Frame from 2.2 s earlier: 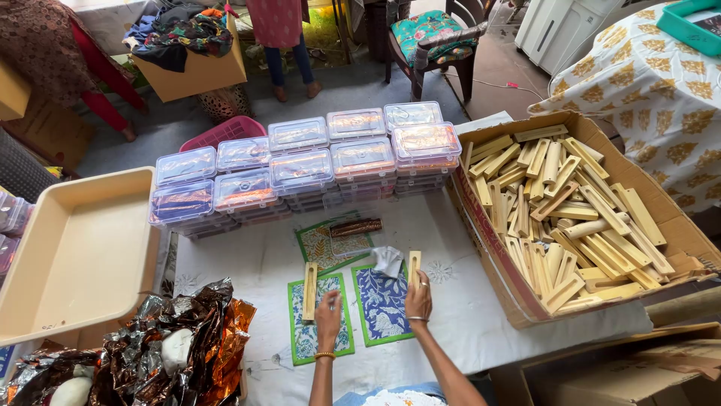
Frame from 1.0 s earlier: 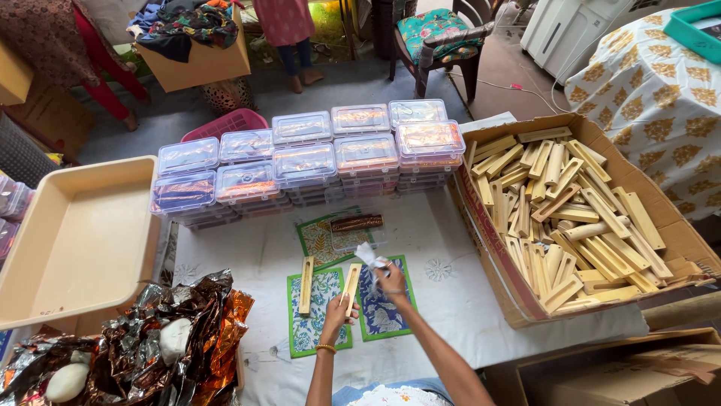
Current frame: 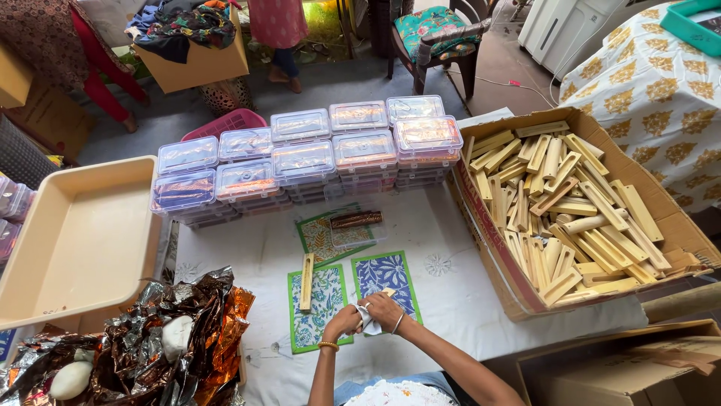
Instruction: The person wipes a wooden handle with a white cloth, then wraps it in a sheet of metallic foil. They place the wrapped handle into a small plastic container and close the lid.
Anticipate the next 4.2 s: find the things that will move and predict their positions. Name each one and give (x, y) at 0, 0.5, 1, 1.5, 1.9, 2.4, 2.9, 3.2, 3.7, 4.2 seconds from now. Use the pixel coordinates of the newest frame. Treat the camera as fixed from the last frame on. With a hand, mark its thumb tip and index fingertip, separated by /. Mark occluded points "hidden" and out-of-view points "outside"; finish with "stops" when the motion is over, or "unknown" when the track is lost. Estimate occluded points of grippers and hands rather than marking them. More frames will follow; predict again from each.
slotted wooden handle: (381, 295) (364, 306) (337, 286) (342, 288) (344, 288) (342, 266) (366, 286) (369, 268) (373, 289) (379, 279)
white cloth: (367, 320) (378, 298) (384, 294) (387, 286) (384, 282) (349, 289) (362, 265) (362, 281) (376, 265) (371, 285)
left hand: (364, 313)/(363, 324) (358, 304)/(362, 318) (334, 293)/(345, 304) (338, 295)/(348, 304) (339, 294)/(348, 304) (347, 289)/(352, 294) (367, 294)/(366, 300) (362, 292)/(364, 293) (370, 296)/(369, 302) (368, 298)/(367, 300)
right hand: (368, 317)/(358, 301) (373, 304)/(371, 286) (396, 279)/(401, 266) (397, 282)/(401, 265) (383, 295)/(380, 288) (358, 285)/(352, 291) (370, 253)/(378, 247) (363, 278)/(361, 285) (383, 262)/(380, 259) (374, 281)/(384, 272)

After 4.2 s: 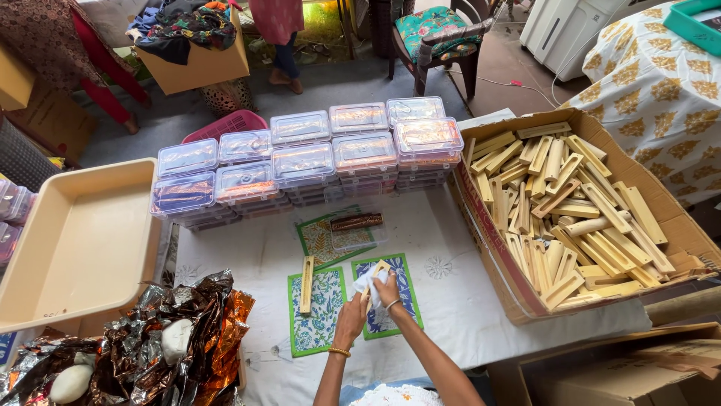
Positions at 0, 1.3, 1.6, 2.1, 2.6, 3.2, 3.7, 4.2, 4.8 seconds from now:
slotted wooden handle: (377, 276) (376, 278) (374, 288) (377, 284) (376, 273) (375, 290) (382, 296) stops
white cloth: (370, 283) (374, 283) (380, 267) (374, 284) (371, 284) (380, 279) (390, 274) (386, 279) (392, 270)
left hand: (366, 296)/(365, 297) (368, 294)/(365, 300) (383, 304)/(368, 296) (381, 308)/(379, 306) (377, 304)/(373, 304) (381, 309)/(376, 312) (385, 317)/(380, 317) (388, 317)/(382, 317) (379, 311)/(385, 308)
right hand: (372, 279)/(382, 269) (374, 281)/(379, 272) (383, 267)/(387, 258) (387, 262)/(372, 268) (362, 272)/(365, 272) (376, 255)/(375, 264) (386, 256)/(382, 262) (381, 261)/(377, 266) (391, 252)/(385, 254)

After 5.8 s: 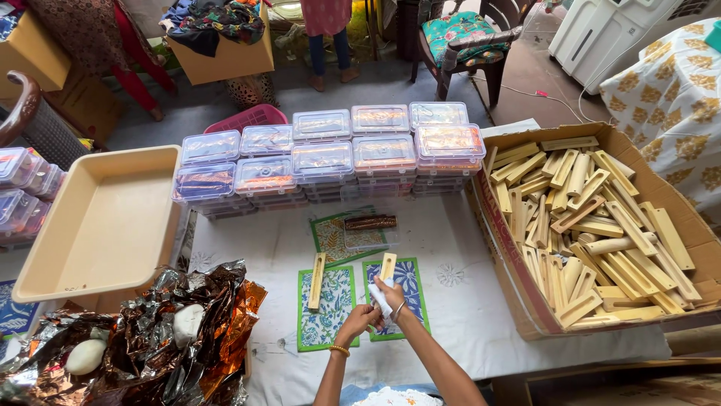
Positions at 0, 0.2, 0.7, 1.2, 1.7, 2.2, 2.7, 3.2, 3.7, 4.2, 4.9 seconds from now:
slotted wooden handle: (386, 276) (384, 293) (386, 277) (382, 271) (375, 301) (370, 308) (387, 308) (380, 311) (370, 310) (375, 308) (373, 316)
white cloth: (381, 302) (396, 270) (383, 289) (377, 304) (398, 313) (381, 312) (372, 314) (410, 319) (370, 311) (391, 308) (391, 316)
left hand: (381, 308)/(383, 319) (376, 310)/(379, 319) (382, 303)/(384, 316) (371, 306)/(372, 306) (369, 304)/(362, 295) (369, 306)/(361, 308) (372, 307)/(370, 316) (372, 307)/(364, 307) (367, 305)/(362, 308) (366, 304)/(359, 307) (360, 310)/(356, 315)
right hand: (374, 276)/(373, 285) (393, 255)/(390, 260) (377, 267)/(374, 275) (375, 278)/(371, 283) (383, 320)/(389, 311) (375, 319)/(379, 306) (373, 318)/(373, 308) (391, 332)/(395, 326) (372, 324)/(370, 307) (386, 329)/(383, 310) (393, 327)/(390, 315)

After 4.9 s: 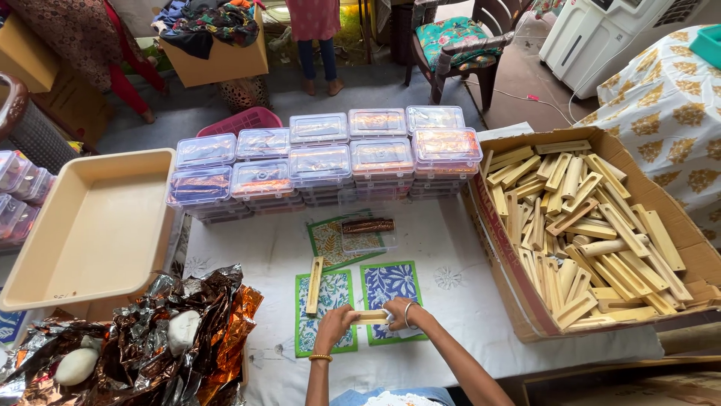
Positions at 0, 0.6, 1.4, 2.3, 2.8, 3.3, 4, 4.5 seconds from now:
slotted wooden handle: (372, 317) (383, 298) (385, 292) (373, 298) (387, 290) (373, 298) stops
white cloth: (389, 317) (411, 289) (371, 299) (392, 280) (374, 292) (396, 280) stops
left hand: (359, 311)/(354, 316) (369, 303)/(368, 312) (368, 315)/(367, 297) (370, 311)/(366, 295) (367, 309)/(363, 294) stops
right hand: (391, 328)/(388, 316) (401, 304)/(417, 278) (374, 310)/(368, 304) (401, 292)/(390, 284) (377, 308)/(368, 299) (395, 291)/(388, 283) (387, 293)/(382, 283) (392, 289)/(385, 282)

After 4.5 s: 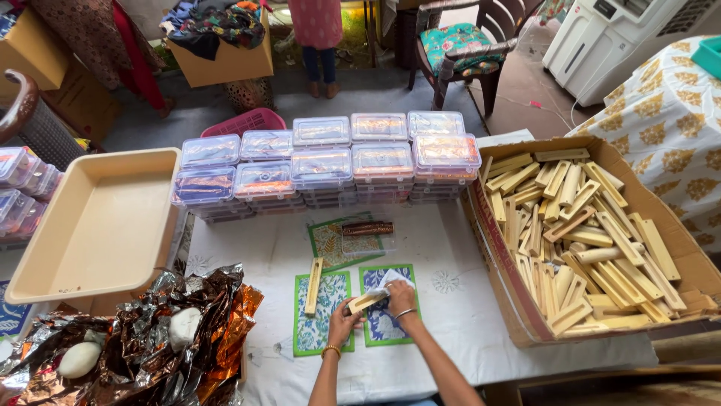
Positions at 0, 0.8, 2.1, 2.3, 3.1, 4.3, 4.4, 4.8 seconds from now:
slotted wooden handle: (370, 299) (367, 297) (375, 300) (388, 295) (388, 274) (401, 274) (395, 274) (404, 292)
white cloth: (391, 281) (387, 280) (403, 286) (376, 307) (389, 291) (403, 263) (393, 266) (423, 260)
left hand: (361, 310)/(357, 295) (362, 308)/(357, 293) (368, 312)/(366, 303) (368, 307)/(368, 303) (385, 291)/(388, 303) (385, 291)/(396, 302) (381, 290)/(392, 301) (391, 300)/(389, 320)
right hand: (391, 294)/(384, 286) (382, 294)/(376, 287) (397, 299)/(390, 291) (384, 310)/(379, 300) (395, 277)/(386, 283) (400, 264)/(393, 268) (391, 270)/(384, 275) (422, 257)/(410, 262)

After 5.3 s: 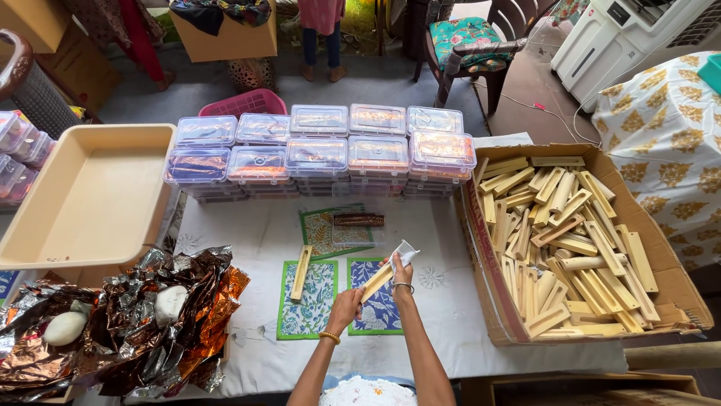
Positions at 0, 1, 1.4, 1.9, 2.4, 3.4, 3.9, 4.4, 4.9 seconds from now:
slotted wooden handle: (377, 281) (376, 275) (345, 258) (332, 281) (334, 289) (338, 293) (343, 287) (347, 288) (375, 295)
white cloth: (403, 254) (381, 262) (349, 277) (345, 297) (354, 302) (352, 304) (354, 300) (358, 299) (397, 274)
left hand: (364, 286)/(362, 304) (362, 290)/(366, 302) (330, 276)/(329, 273) (341, 276)/(337, 273) (340, 282)/(332, 276) (353, 288)/(343, 287) (354, 280)/(360, 280) (356, 280)/(359, 279) (368, 296)/(371, 311)
right hand: (396, 252)/(391, 254) (376, 259)/(371, 263) (348, 285)/(349, 281) (336, 303)/(340, 285) (346, 321)/(348, 315) (342, 320)/(342, 304) (343, 307)/(346, 297) (345, 302)/(348, 293) (392, 258)/(392, 261)

